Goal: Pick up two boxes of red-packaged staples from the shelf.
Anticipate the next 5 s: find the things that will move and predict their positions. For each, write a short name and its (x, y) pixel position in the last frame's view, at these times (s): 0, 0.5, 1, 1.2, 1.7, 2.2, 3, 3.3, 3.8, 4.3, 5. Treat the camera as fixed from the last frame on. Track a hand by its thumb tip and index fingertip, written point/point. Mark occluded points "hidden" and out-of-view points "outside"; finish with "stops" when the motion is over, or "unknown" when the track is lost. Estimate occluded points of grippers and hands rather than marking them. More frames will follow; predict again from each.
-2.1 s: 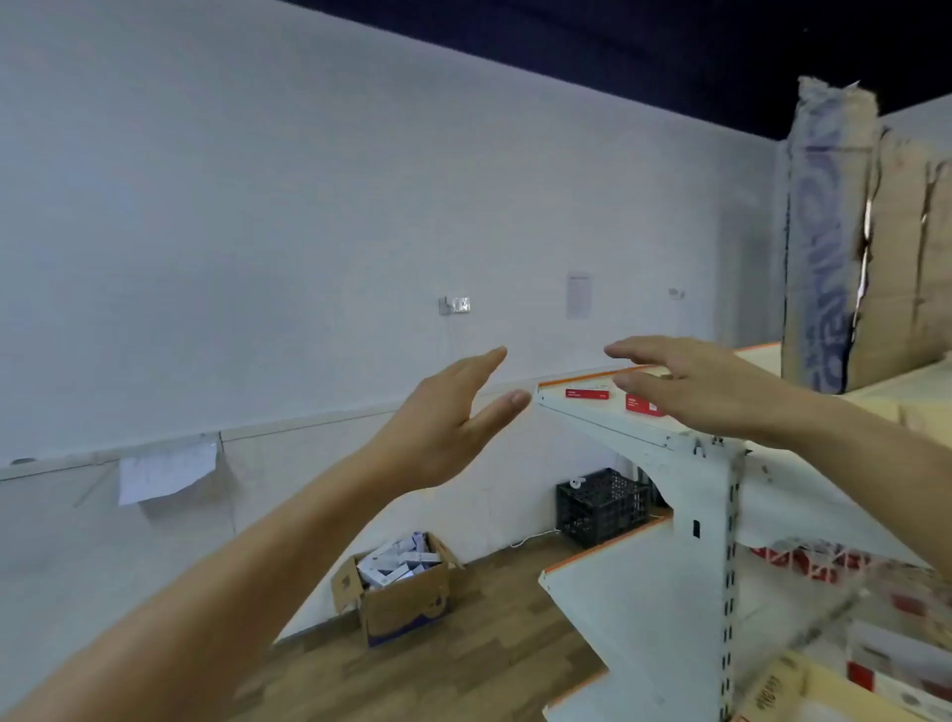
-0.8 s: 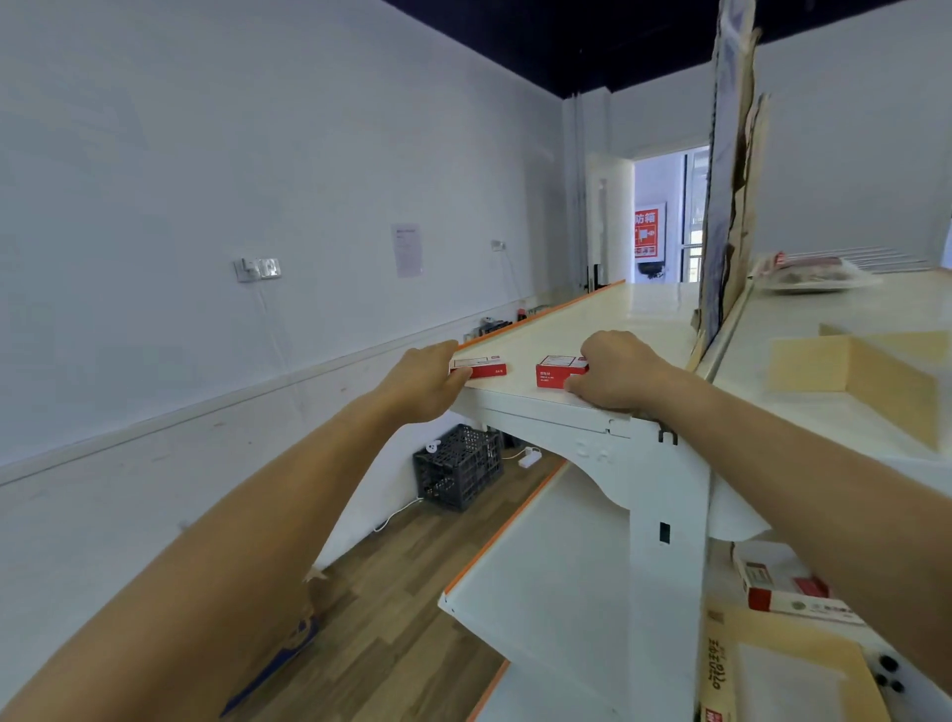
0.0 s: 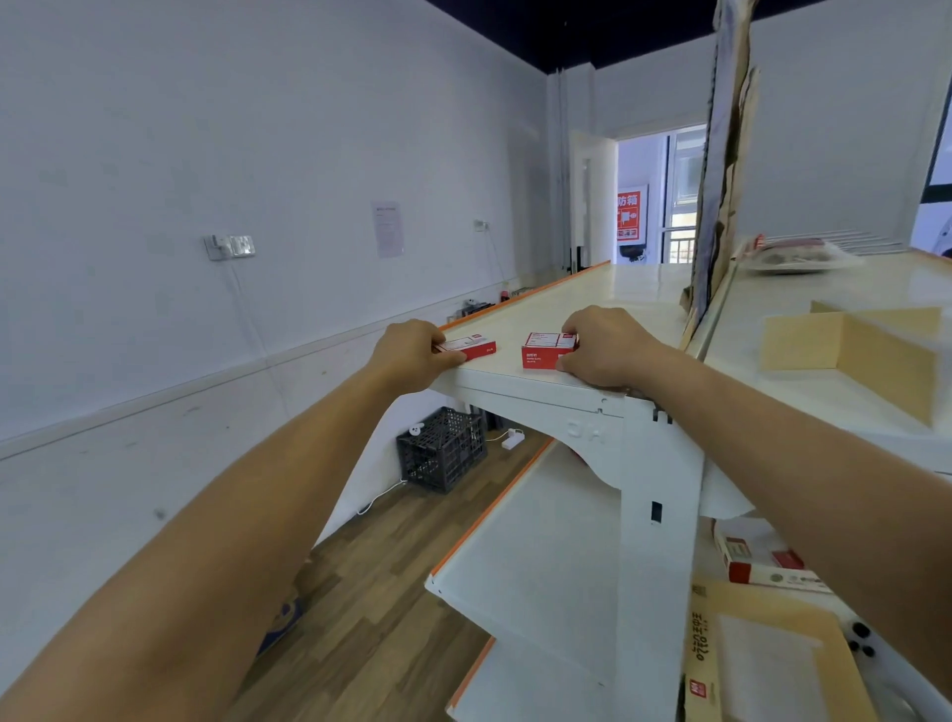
flat red staple box: (469, 347) (428, 366) (333, 435) (293, 477) (260, 552) (307, 509) (344, 432) (375, 417) (449, 381) (501, 365) (553, 339)
thick red staple box: (549, 351) (510, 353) (396, 419) (354, 463) (337, 531) (359, 493) (373, 429) (393, 413) (470, 383) (516, 364) (565, 340)
left hand: (465, 351)/(445, 358) (420, 388)/(403, 352) (319, 457)/(310, 414) (277, 503)/(271, 458) (244, 582)/(243, 538) (297, 526)/(296, 497) (334, 441)/(340, 424) (364, 425)/(371, 410) (439, 384)/(446, 372) (492, 367)/(498, 359) (545, 340)/(553, 333)
right hand: (555, 356)/(566, 343) (513, 368)/(521, 337) (407, 432)/(408, 389) (365, 477)/(368, 435) (352, 551)/(350, 510) (371, 509)/(367, 478) (374, 438)/(383, 425) (396, 421)/(405, 410) (472, 391)/(479, 382) (517, 372)/(525, 364) (565, 347)/(574, 340)

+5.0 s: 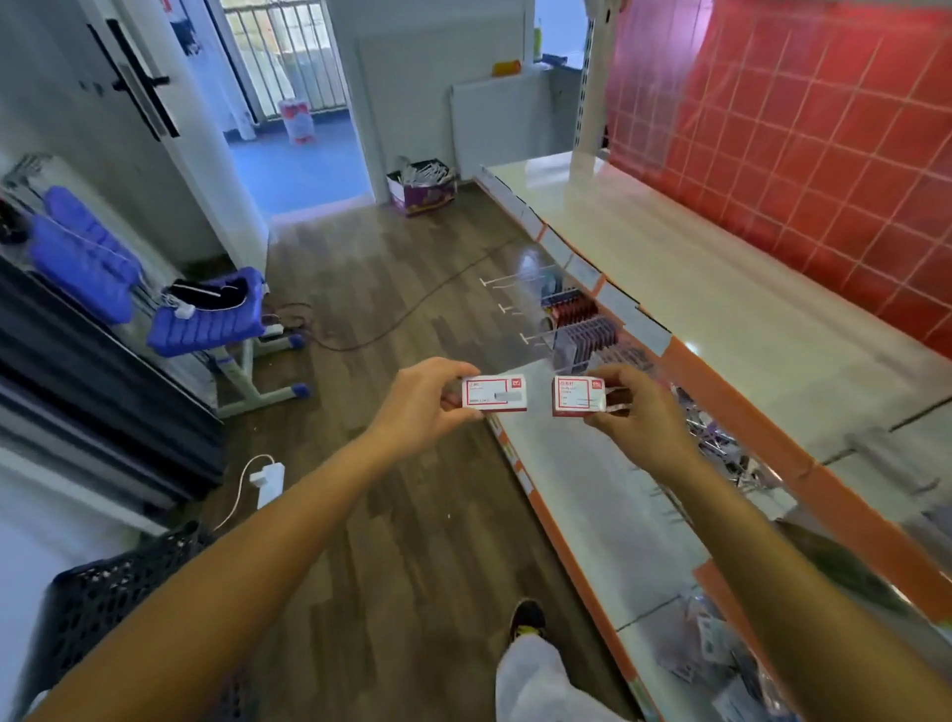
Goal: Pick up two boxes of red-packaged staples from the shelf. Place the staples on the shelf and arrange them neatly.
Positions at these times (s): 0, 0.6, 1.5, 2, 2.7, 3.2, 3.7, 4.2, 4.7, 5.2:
flat red staple box: (494, 392) (500, 247) (511, 184) (533, 163) stops
thick red staple box: (579, 395) (546, 246) (538, 189) (553, 175) stops
left hand: (481, 413)/(478, 372) (488, 256)/(491, 231) (499, 187)/(514, 171) (524, 173)/(530, 153) (534, 159)/(542, 153) (531, 166)/(544, 159) (525, 155)/(536, 159) (531, 163)/(538, 152) stops
right hand: (582, 414)/(586, 375) (546, 259)/(550, 232) (534, 196)/(548, 180) (546, 188)/(561, 168) (546, 170)/(555, 160) (537, 177)/(557, 166) (540, 168)/(556, 156) (547, 175)/(554, 160) stops

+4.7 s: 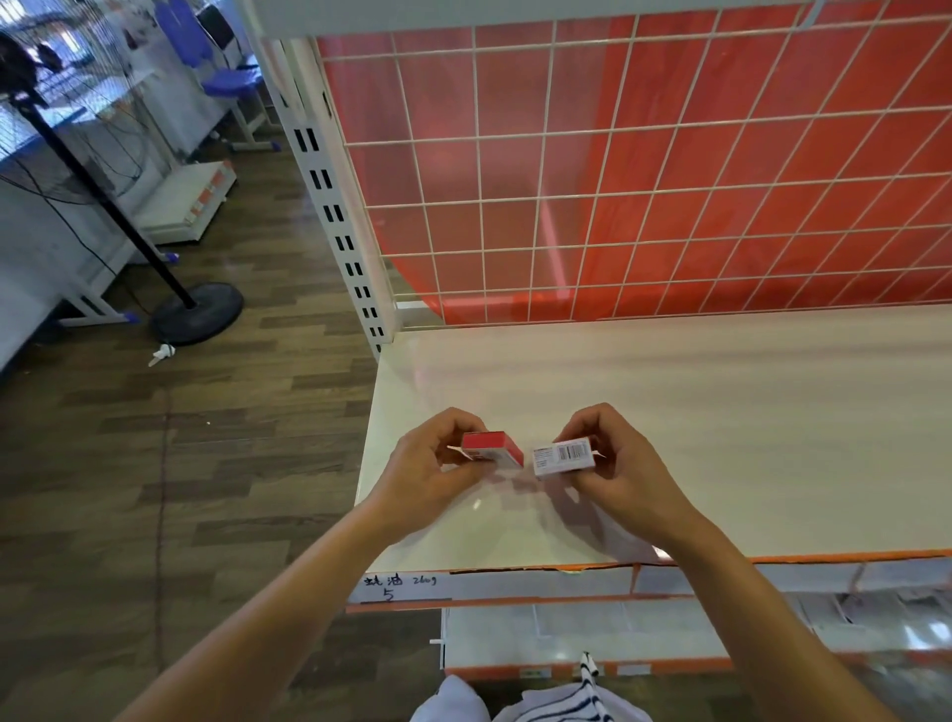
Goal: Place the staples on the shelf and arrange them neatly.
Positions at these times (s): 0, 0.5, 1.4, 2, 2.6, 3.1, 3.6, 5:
flat red staple box: (491, 448) (483, 456) (485, 464) (483, 452) (473, 434) (468, 420) (476, 395) (455, 346)
thick red staple box: (564, 457) (563, 452) (567, 460) (558, 453) (550, 437) (555, 424) (552, 420) (602, 337)
left hand: (495, 465)/(489, 439) (485, 469)/(486, 446) (491, 485)/(483, 444) (489, 479)/(487, 430) (474, 465)/(472, 410) (451, 431)/(472, 390) (509, 405)/(447, 375) (438, 346)/(449, 331)
right hand: (552, 469)/(560, 438) (556, 466)/(563, 439) (542, 493)/(546, 444) (538, 496)/(536, 419) (536, 473)/(536, 417) (540, 454)/(541, 403) (533, 441)/(534, 397) (607, 350)/(598, 317)

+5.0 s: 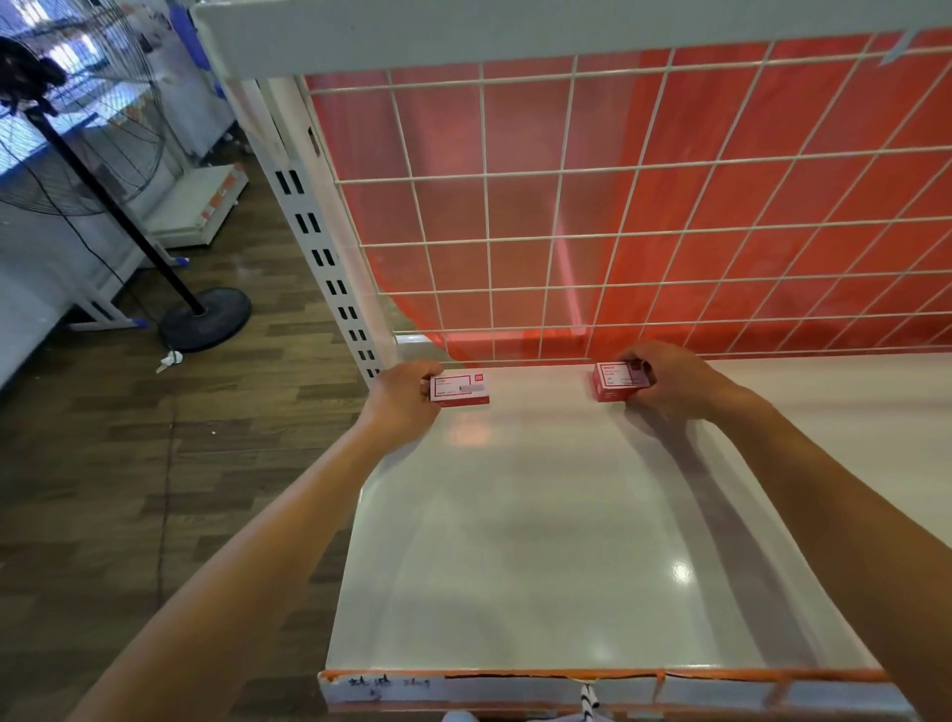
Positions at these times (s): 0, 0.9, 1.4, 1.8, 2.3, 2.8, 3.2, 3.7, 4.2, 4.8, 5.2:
left hand: (440, 393)/(452, 375) (504, 416)/(486, 381) (645, 486)/(624, 435) (762, 556)/(744, 492) outside outside outside outside outside outside outside
right hand: (626, 398)/(616, 359) (621, 419)/(627, 368) (680, 505)/(686, 449) (809, 581)/(820, 527) outside outside outside outside outside outside outside

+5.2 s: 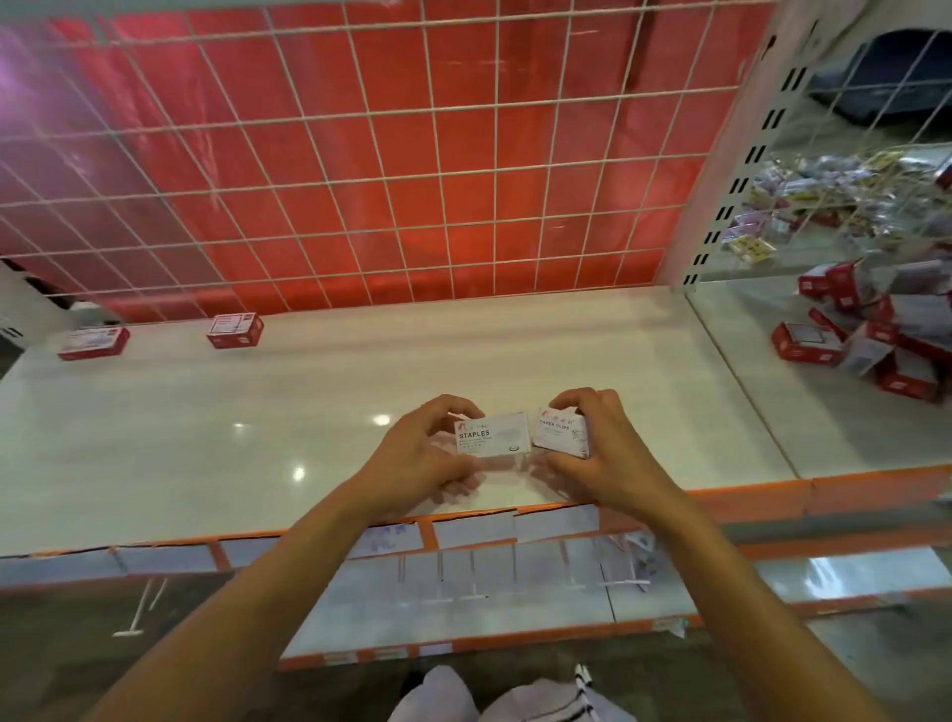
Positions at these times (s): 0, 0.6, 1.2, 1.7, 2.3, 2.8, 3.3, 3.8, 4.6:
flat white staple box: (492, 435) (463, 433) (457, 432) (467, 433) (458, 445) (461, 435) (458, 440) (450, 438) (451, 434)
thick white staple box: (561, 432) (531, 429) (520, 430) (531, 429) (524, 439) (526, 440) (524, 444) (536, 437) (527, 437)
left hand: (476, 463)/(482, 424) (453, 447)/(454, 429) (451, 446)/(449, 413) (449, 431)/(457, 421) (476, 457)/(478, 428) (465, 443)/(472, 426) (462, 448)/(467, 434) (451, 450)/(457, 432) (465, 462)/(460, 412)
right hand: (539, 453)/(552, 406) (524, 446)/(508, 416) (515, 453)/(516, 402) (522, 451)/(518, 408) (517, 457)/(501, 428) (517, 454)/(504, 424) (529, 452)/(512, 432) (533, 450)/(512, 427) (517, 466)/(507, 417)

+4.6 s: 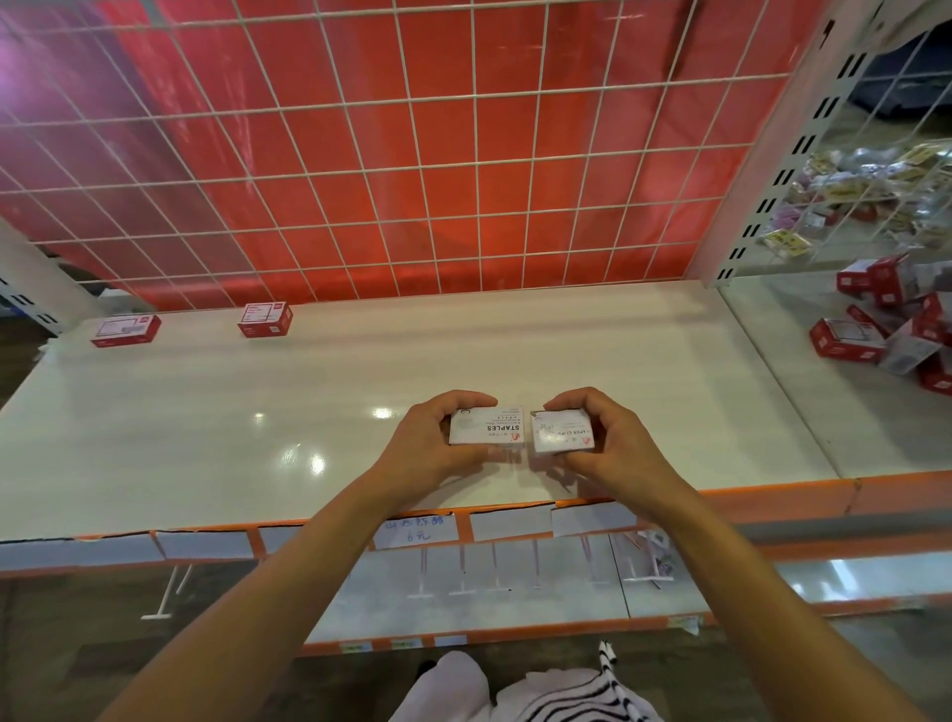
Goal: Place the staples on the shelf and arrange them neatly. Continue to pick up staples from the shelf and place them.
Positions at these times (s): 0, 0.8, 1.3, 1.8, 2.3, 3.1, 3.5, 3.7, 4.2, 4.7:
flat white staple box: (486, 426) (460, 416) (450, 403) (453, 398) (442, 344) (432, 306) (434, 307) (434, 307) (435, 307) (419, 298)
thick white staple box: (562, 430) (536, 414) (539, 408) (519, 391) (509, 339) (576, 296) (596, 299) stops
left hand: (504, 455)/(497, 404) (477, 423)/(459, 383) (465, 422)/(449, 371) (455, 407)/(456, 375) (440, 355)/(437, 339) (420, 317)/(425, 306) (422, 318)/(426, 297) (422, 318)/(427, 299) (421, 319)/(428, 302) (456, 337)/(453, 294)
right hand: (553, 460)/(545, 410) (526, 426)/(540, 390) (534, 408)/(523, 374) (519, 407)/(508, 366) (519, 350)/(517, 309) (584, 310)/(576, 283) (605, 312)/(598, 279) (608, 313)/(598, 282) (599, 316)/(590, 274) (592, 336)/(604, 297)

